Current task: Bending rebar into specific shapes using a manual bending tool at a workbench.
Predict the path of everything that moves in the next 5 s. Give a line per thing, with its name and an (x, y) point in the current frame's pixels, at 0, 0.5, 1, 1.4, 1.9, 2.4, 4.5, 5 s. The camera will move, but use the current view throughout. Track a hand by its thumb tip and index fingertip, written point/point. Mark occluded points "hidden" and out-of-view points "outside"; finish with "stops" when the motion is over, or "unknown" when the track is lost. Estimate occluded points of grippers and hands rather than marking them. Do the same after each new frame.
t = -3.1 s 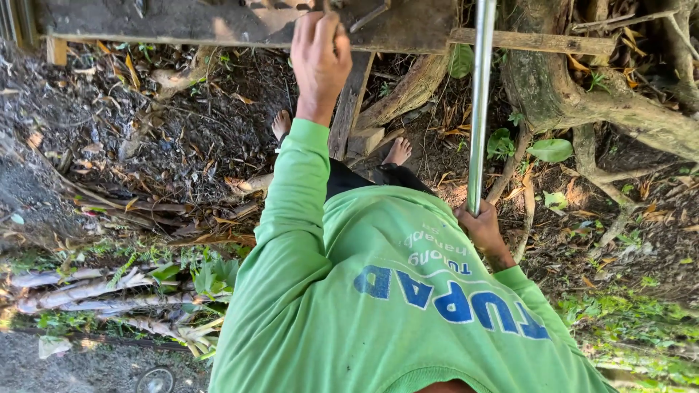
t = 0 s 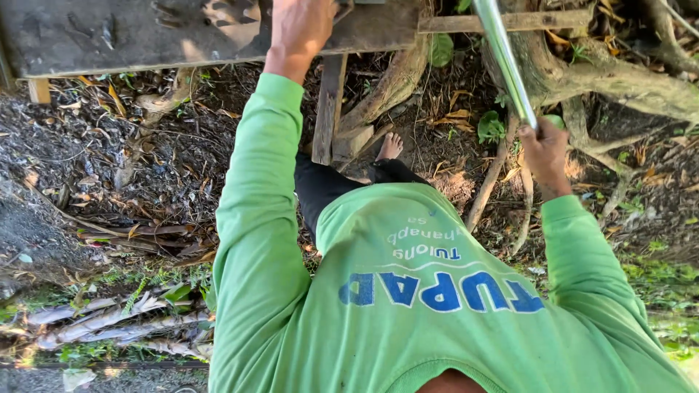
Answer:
shiny steel pipe: (505, 55) (505, 65) (510, 25) (504, 20) (500, 14) (499, 20) hidden hidden
short rebar piece with hooked end: hidden hidden (345, 3) outside hidden hidden outside outside
right hand: (522, 126)/(521, 130) (540, 91)/(560, 97) (554, 53)/(587, 51) (544, 53)/(577, 42) (539, 43)/(564, 31) (544, 51)/(569, 42) unknown

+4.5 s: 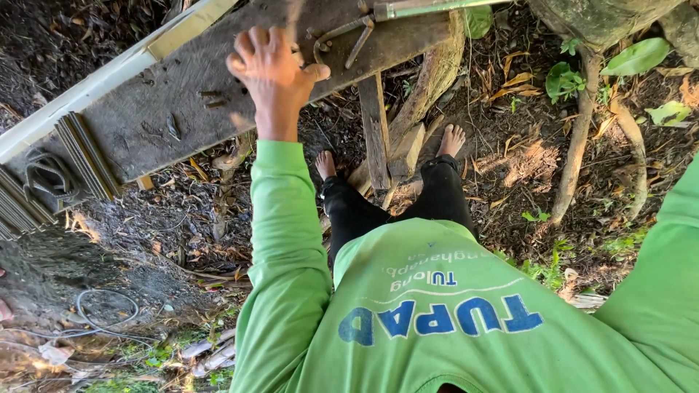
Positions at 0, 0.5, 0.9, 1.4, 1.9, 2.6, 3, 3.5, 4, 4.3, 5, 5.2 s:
shiny steel pipe: hidden hidden hidden (515, 77) (481, 90) (471, 95) (471, 91) (473, 92) (473, 100) (469, 105) (470, 133) (435, 138)
short rebar piece with hooked end: (333, 34) (329, 36) (338, 23) (348, 6) (329, 15) (328, 18) (328, 19) (329, 22) (328, 31) (327, 34) (291, 64) (303, 49)
left hand: (324, 73)/(275, 37) (325, 69)/(298, 12) unknown

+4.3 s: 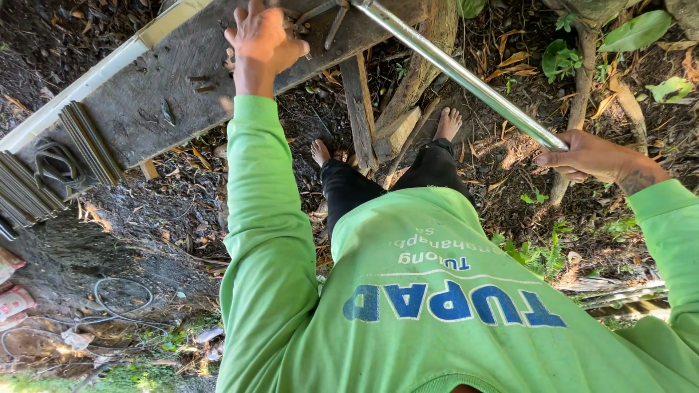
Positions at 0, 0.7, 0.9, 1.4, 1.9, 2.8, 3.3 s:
shiny steel pipe: (470, 81) (472, 110) (434, 118) (408, 134) (327, 185) (63, 225) (219, 245)
short rebar piece with hooked end: (312, 13) (273, 46) (281, 26) (338, 24) (256, 93) (161, 76) hidden
left hand: (303, 49)/(278, 9) (559, 219)/(530, 198) (492, 257)/(469, 234) (380, 278)/(367, 269) (323, 290)/(380, 242) (12, 363)/outside (176, 279)/(190, 255)
right hand: (542, 161)/(550, 167) (540, 215)/(539, 207) (473, 247)/(474, 226) (373, 256)/(385, 238) (459, 243)/(450, 214) (277, 8)/outside (234, 46)/(229, 45)

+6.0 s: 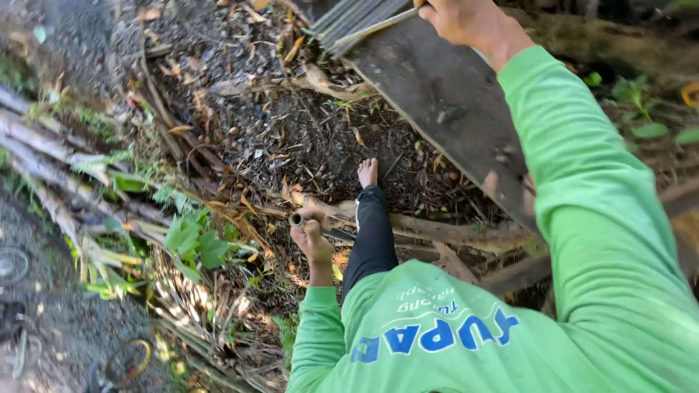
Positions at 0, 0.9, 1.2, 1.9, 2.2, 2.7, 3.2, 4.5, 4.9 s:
shiny steel pipe: (322, 228) (398, 249) (395, 257) (409, 269) (438, 290) (546, 336) (560, 335) outside (574, 386)
short straight rebar piece: hidden (639, 240) (610, 206) (601, 202) (600, 200) (607, 194) (615, 187) (665, 264) (625, 253)
left hand: (310, 222)/(325, 217) (390, 250)/(391, 234) (384, 250)/(387, 239) (403, 265)/(404, 255) (399, 294)/(420, 279) (487, 333)/(516, 324) (512, 329)/(538, 331) (634, 255)/(686, 257) (631, 254)/(644, 245)

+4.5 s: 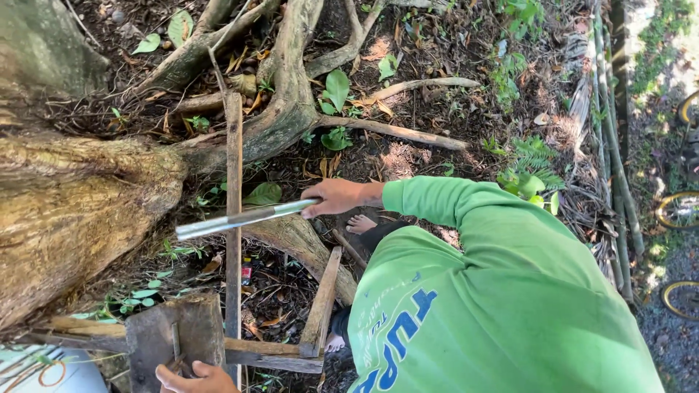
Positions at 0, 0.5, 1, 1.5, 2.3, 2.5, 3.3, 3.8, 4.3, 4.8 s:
shiny steel pipe: (282, 210) (283, 246) (242, 262) (226, 255) (218, 251) (216, 254) (215, 258) (201, 272) (191, 251) (186, 277)
short straight rebar piece: (177, 355) outside outside outside outside outside outside outside outside outside
left hand: (195, 364)/(161, 374) outside outside outside outside unknown
right hand: (305, 216)/(308, 213) (293, 250)/(296, 240) (245, 273)/(244, 259) (237, 267)/(230, 255) (228, 256)/(221, 247) (226, 260)/(218, 253) (223, 251)/(215, 244) (209, 264)/(202, 257) (201, 234)/(195, 229) (193, 273)/(178, 271)

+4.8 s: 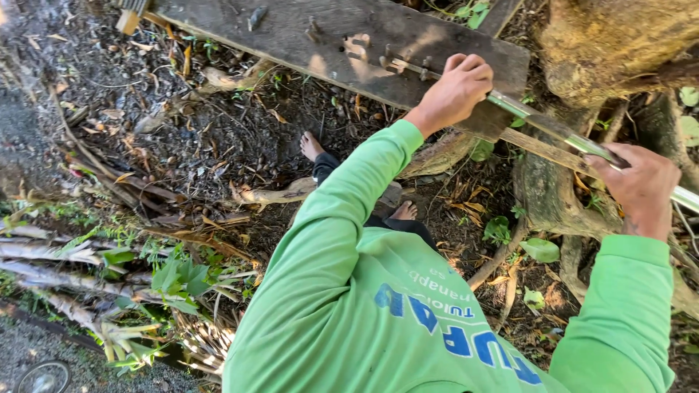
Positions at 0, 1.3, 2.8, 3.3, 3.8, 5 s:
shiny steel pipe: (595, 151) (591, 147) (586, 150) (639, 170) (610, 155) (587, 142)
left hand: (484, 92)/(485, 92) (438, 79)/(433, 79) unknown
right hand: (594, 162)/(610, 150) (579, 154)/(586, 143) (577, 160)/(588, 147) (644, 188)/(664, 185) (609, 169)/(633, 162) (595, 162)/(613, 150)

